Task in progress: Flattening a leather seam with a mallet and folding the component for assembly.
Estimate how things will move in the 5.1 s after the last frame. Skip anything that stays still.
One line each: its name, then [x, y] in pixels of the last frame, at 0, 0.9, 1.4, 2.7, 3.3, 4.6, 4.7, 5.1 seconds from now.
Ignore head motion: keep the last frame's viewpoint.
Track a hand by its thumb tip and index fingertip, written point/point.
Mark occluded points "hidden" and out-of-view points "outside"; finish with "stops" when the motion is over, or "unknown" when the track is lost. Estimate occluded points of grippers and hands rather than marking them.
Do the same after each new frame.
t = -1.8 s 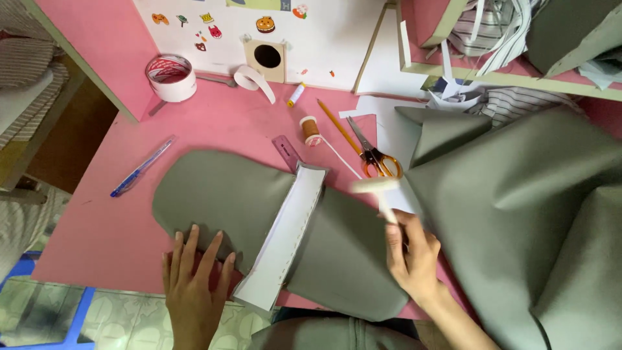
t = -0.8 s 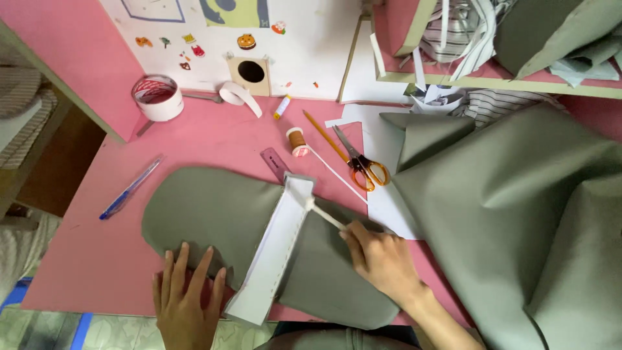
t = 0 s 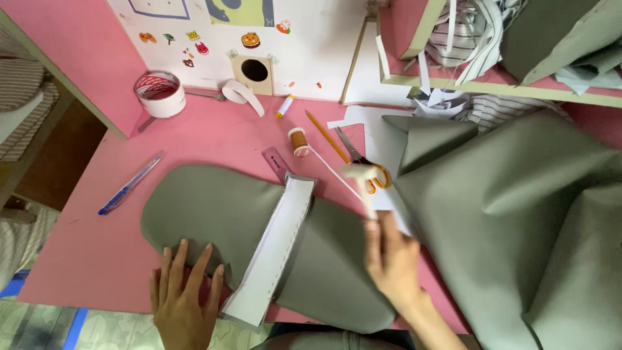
small white mallet: [365, 194] [332, 209] [331, 220] [315, 279] [378, 283] [478, 189] [475, 168] [355, 254]
gray-green leather component with white seam strip: [269, 248] [269, 248] [269, 248] [269, 248] [269, 248] [298, 236] [312, 226] [316, 226]
left hand: [219, 269]/[209, 250] [216, 266]/[208, 248] [215, 269]/[208, 251] [216, 268]/[208, 250] [217, 269]/[209, 250] [291, 313]/[296, 306] [326, 303]/[319, 292] [339, 309]/[327, 285]
right hand: [367, 228]/[367, 228] [356, 240]/[354, 235] [360, 251]/[364, 253] [344, 300]/[343, 291] [372, 303]/[363, 297] [421, 235]/[449, 226] [436, 218]/[464, 207] [388, 274]/[389, 276]

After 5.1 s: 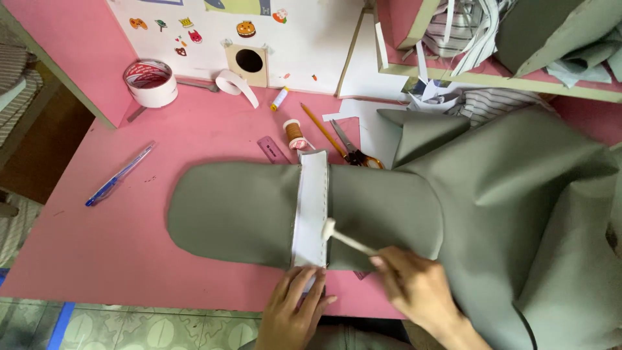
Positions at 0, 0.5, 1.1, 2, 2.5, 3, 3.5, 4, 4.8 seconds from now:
small white mallet: [350, 242] [355, 252] [349, 226] [362, 205] [355, 197] [354, 197] [367, 172] [405, 143] [375, 165]
left hand: [335, 296]/[323, 272] [334, 291]/[327, 273] [333, 291]/[328, 273] [333, 294]/[331, 275] [359, 280]/[332, 243] [366, 279]/[333, 249] [369, 276]/[337, 242] [368, 274]/[339, 242] [380, 298]/[354, 247]
right hand: [383, 261]/[384, 263] [389, 271]/[388, 264] [376, 245]/[377, 245] [387, 231]/[384, 229] [376, 214]/[382, 217] [376, 206]/[380, 209] [392, 194]/[397, 195] [407, 183]/[406, 189] [393, 190]/[393, 189]

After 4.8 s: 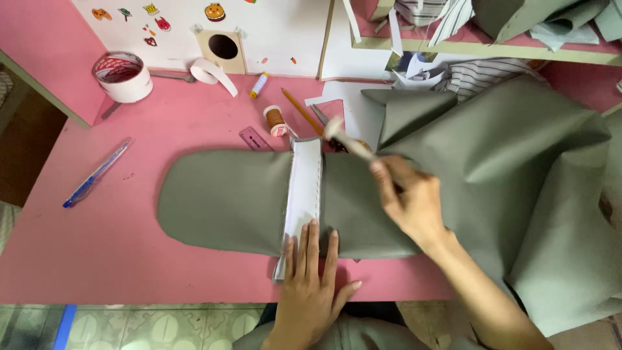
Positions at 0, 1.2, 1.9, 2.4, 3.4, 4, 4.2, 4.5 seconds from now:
small white mallet: [354, 146] [398, 208] [538, 262] [389, 214] [184, 129] [175, 110] stops
gray-green leather component with white seam strip: [299, 203] [299, 203] [304, 203] [237, 214] [228, 203] stops
left hand: [364, 281]/[335, 231] [362, 279]/[343, 237] [355, 247]/[364, 230] [192, 243]/[162, 227] [173, 146]/[175, 146] [283, 160]/[280, 142] unknown
right hand: [373, 170]/[374, 169] [399, 238]/[392, 241] [529, 299]/[482, 295] [413, 236]/[388, 249] [292, 229]/[291, 210] [470, 245]/[465, 227] [597, 206]/[603, 191] [550, 225]/[545, 209]

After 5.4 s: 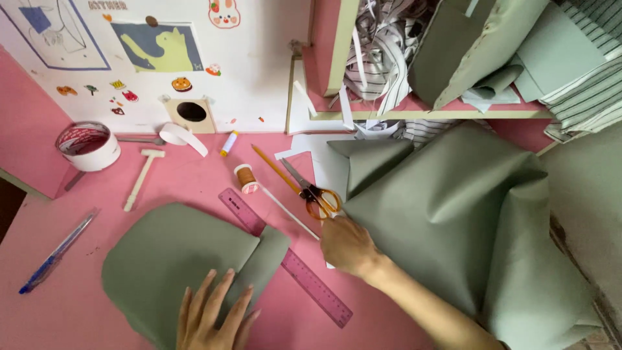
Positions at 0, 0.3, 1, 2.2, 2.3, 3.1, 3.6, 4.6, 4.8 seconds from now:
spool of brown thread: [246, 178] [246, 178] [246, 178] [246, 178] [246, 178] [246, 178] [246, 178] [244, 188] [249, 200]
thin white paper strip: [291, 213] [353, 227] [311, 139] stops
left hand: [256, 308]/[251, 289] [274, 325]/[272, 311] [275, 329]/[271, 322] [286, 329]/[283, 316] [284, 326]/[284, 313] [309, 288]/[320, 306] [291, 329]/[295, 337] [234, 197]/[224, 180] [251, 205]/[243, 187]
right hand: [339, 246]/[333, 250] [387, 241]/[387, 239] [324, 156]/[323, 147] [344, 171]/[340, 160] [348, 179]/[343, 173] [360, 208]/[357, 213] [337, 169]/[333, 162] [255, 198]/[245, 204] [259, 206]/[255, 208]

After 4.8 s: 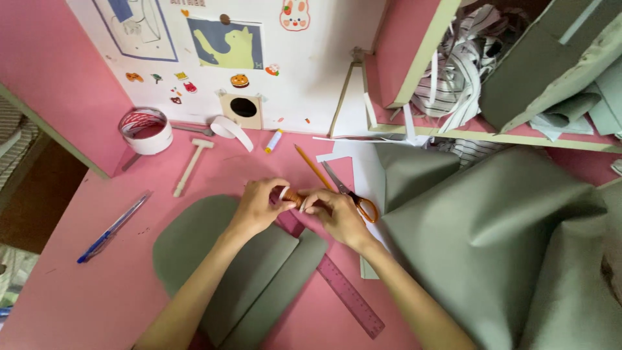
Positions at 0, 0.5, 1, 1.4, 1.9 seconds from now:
spool of brown thread: [293, 197] [293, 203] [296, 209] [246, 172] [222, 153]
left hand: [295, 204]/[289, 185] [297, 214]/[301, 182] [305, 225]/[297, 176] [258, 183]/[246, 148] [230, 163]/[210, 136]
right hand: [307, 207]/[304, 208] [333, 198]/[318, 198] [304, 206]/[304, 214] [334, 195]/[331, 175] [362, 206]/[358, 193]

